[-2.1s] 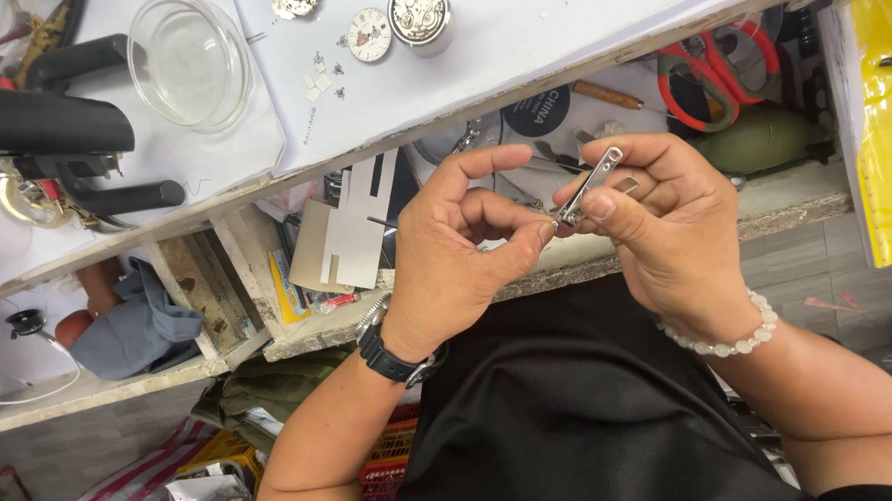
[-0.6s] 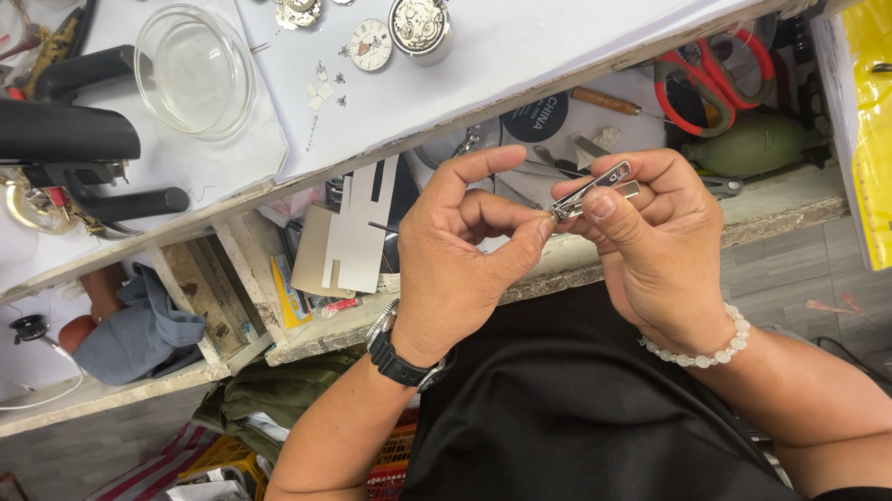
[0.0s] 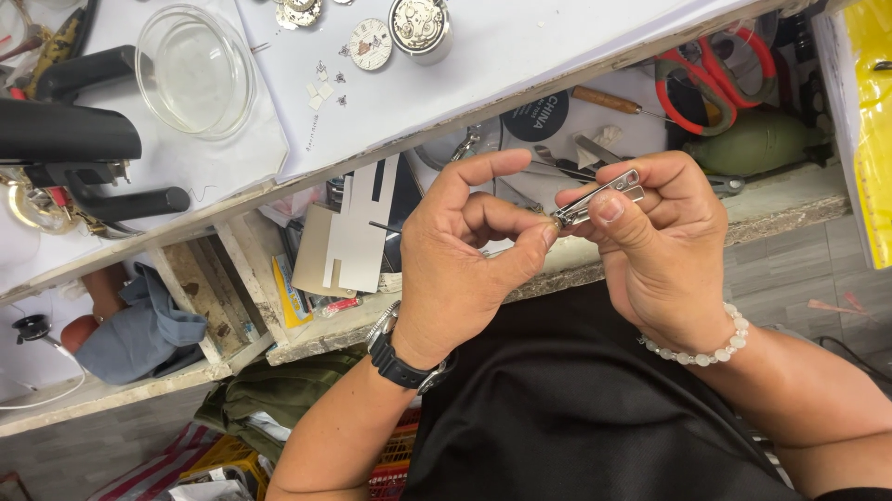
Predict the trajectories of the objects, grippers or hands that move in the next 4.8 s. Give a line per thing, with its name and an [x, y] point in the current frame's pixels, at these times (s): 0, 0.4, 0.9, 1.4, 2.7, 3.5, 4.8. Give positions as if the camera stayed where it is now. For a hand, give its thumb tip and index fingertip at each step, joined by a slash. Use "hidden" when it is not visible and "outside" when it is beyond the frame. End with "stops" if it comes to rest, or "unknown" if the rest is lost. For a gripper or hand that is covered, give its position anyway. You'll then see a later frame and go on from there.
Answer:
silver nail clipper: [596, 199] [594, 201] [588, 195] [593, 195] [596, 204] [589, 197] [598, 177]
left hand: [547, 230]/[524, 163] [546, 234]/[523, 166] [546, 226]/[517, 163] [549, 226]/[520, 162] [549, 234]/[526, 167] [539, 224]/[517, 161] [530, 210]/[496, 147]
right hand: [599, 200]/[616, 179] [599, 204]/[613, 183] [594, 200]/[602, 177] [595, 199]/[607, 176] [601, 201]/[616, 184] [564, 224]/[560, 203] [608, 190]/[612, 141]

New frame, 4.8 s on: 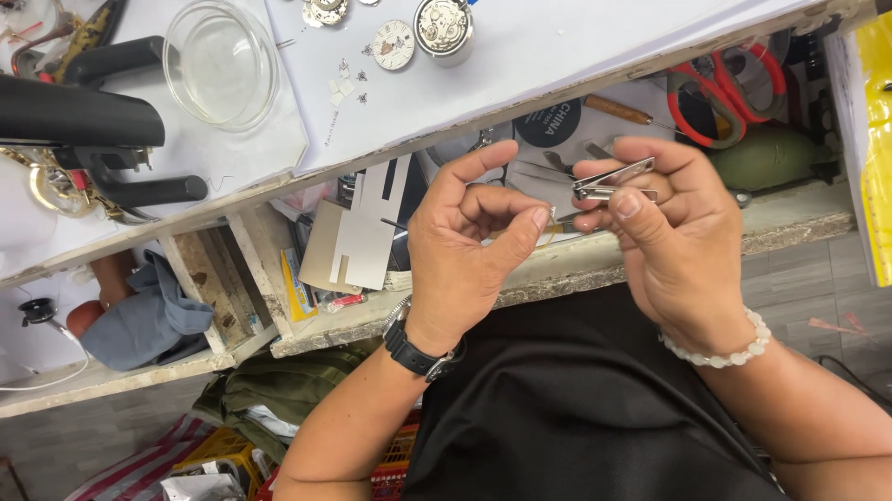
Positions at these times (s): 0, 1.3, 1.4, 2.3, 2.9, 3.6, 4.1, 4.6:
silver nail clipper: [610, 184] [594, 193] [596, 194] [599, 193] [600, 183] [600, 201] [605, 199] [627, 191]
right hand: [620, 196]/[625, 150] [608, 206]/[604, 169] [607, 204]/[605, 167] [615, 204]/[609, 173] [624, 191]/[602, 160] [564, 200]/[567, 195] [617, 191]/[597, 168] [637, 210]/[636, 138]

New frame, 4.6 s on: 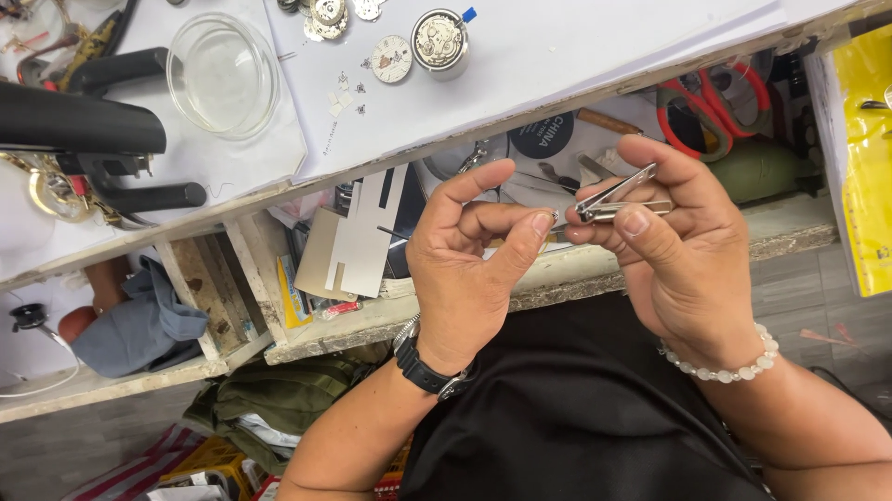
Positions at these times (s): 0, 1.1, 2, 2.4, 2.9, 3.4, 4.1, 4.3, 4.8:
silver nail clipper: [616, 198] [595, 205] [598, 206] [600, 206] [605, 209] [605, 202] stops
left hand: [543, 220]/[508, 169] [539, 227]/[515, 176] [543, 227]/[519, 179] [544, 227]/[520, 180] [550, 231]/[526, 184] [550, 228]/[526, 179] [545, 218]/[519, 173] stops
right hand: [625, 216]/[625, 147] [597, 217]/[597, 171] [599, 213]/[597, 174] [598, 210]/[597, 177] [606, 213]/[602, 181] [618, 205]/[601, 166] [608, 219]/[611, 182] stops

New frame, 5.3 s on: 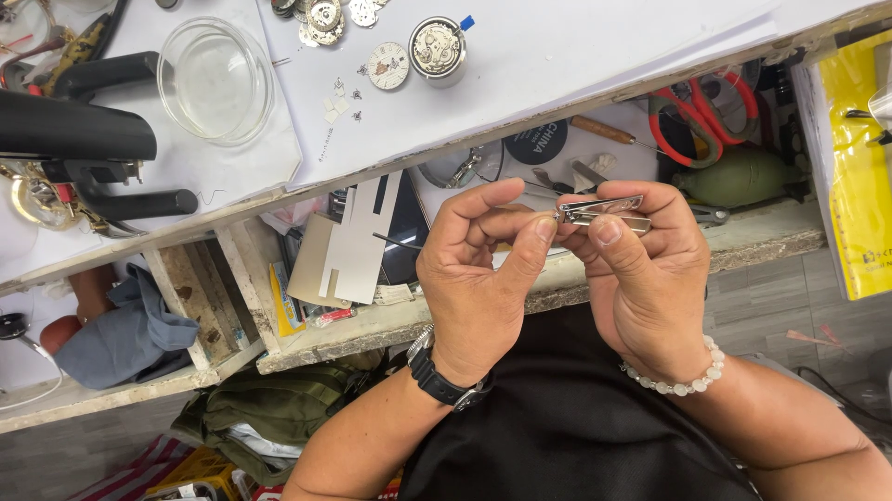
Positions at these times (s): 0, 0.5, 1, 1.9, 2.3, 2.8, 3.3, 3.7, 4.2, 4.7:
tiny metal watch part: [556, 213] [556, 216] [558, 220] [548, 229] [552, 220] [562, 216] [559, 211] stops
right hand: [600, 225]/[608, 195] [602, 225]/[606, 196] [605, 227]/[607, 198] [605, 221]/[599, 168] [616, 222]/[621, 175] [608, 229]/[616, 178] [598, 226]/[613, 185] stops

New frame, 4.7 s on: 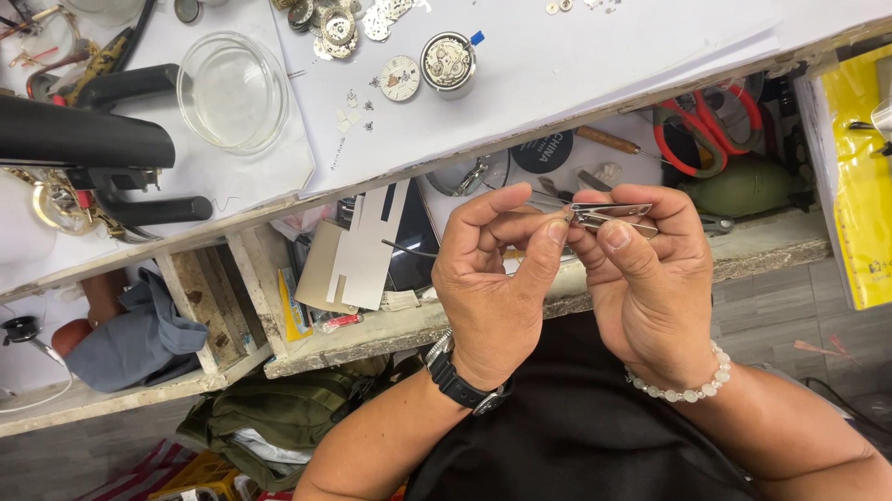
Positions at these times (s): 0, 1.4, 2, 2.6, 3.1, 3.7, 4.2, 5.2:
tiny metal watch part: [569, 216] [561, 236] [567, 236] [568, 235] [568, 234] [569, 234] [572, 238] [572, 244]
left hand: [556, 225]/[525, 193] [548, 238]/[525, 191] [556, 238]/[532, 186] [558, 238]/[534, 185] [559, 238]/[535, 185] [559, 239]/[535, 184] [561, 241]/[536, 185] [565, 247]/[539, 189]
right hand: [610, 232]/[624, 196] [601, 227]/[609, 173] [602, 222]/[611, 180] [604, 217]/[613, 181] [603, 217]/[615, 181] [604, 215]/[613, 182] [604, 221]/[612, 182] [612, 223]/[622, 197]

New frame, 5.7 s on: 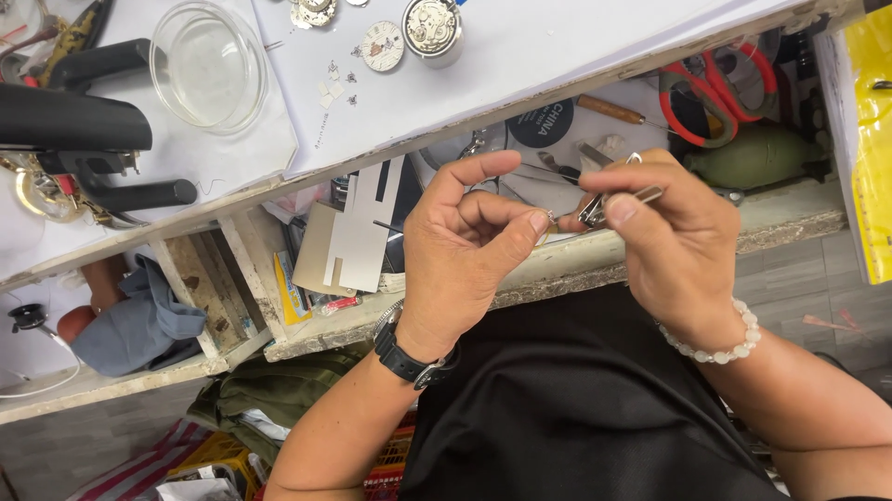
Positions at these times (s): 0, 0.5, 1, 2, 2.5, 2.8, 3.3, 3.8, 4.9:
silver nail clipper: [599, 206] [610, 192] [615, 191] [617, 199] [604, 205] [607, 203] [607, 210] hidden hidden
left hand: [540, 217]/[515, 164] [545, 211]/[521, 164] [554, 211]/[527, 169] [546, 216]/[513, 149] [548, 213]/[518, 147] [546, 209]/[518, 138] [525, 208]/[511, 135] [511, 213]/[500, 139] [509, 219]/[520, 178]
right hand: [613, 200]/[596, 179] [561, 214]/[574, 203] [561, 208]/[573, 201] [571, 214]/[580, 203] [556, 222]/[568, 201] [555, 213]/[568, 202] [551, 209]/[568, 206] [585, 214]/[584, 216] [534, 213]/[540, 210]

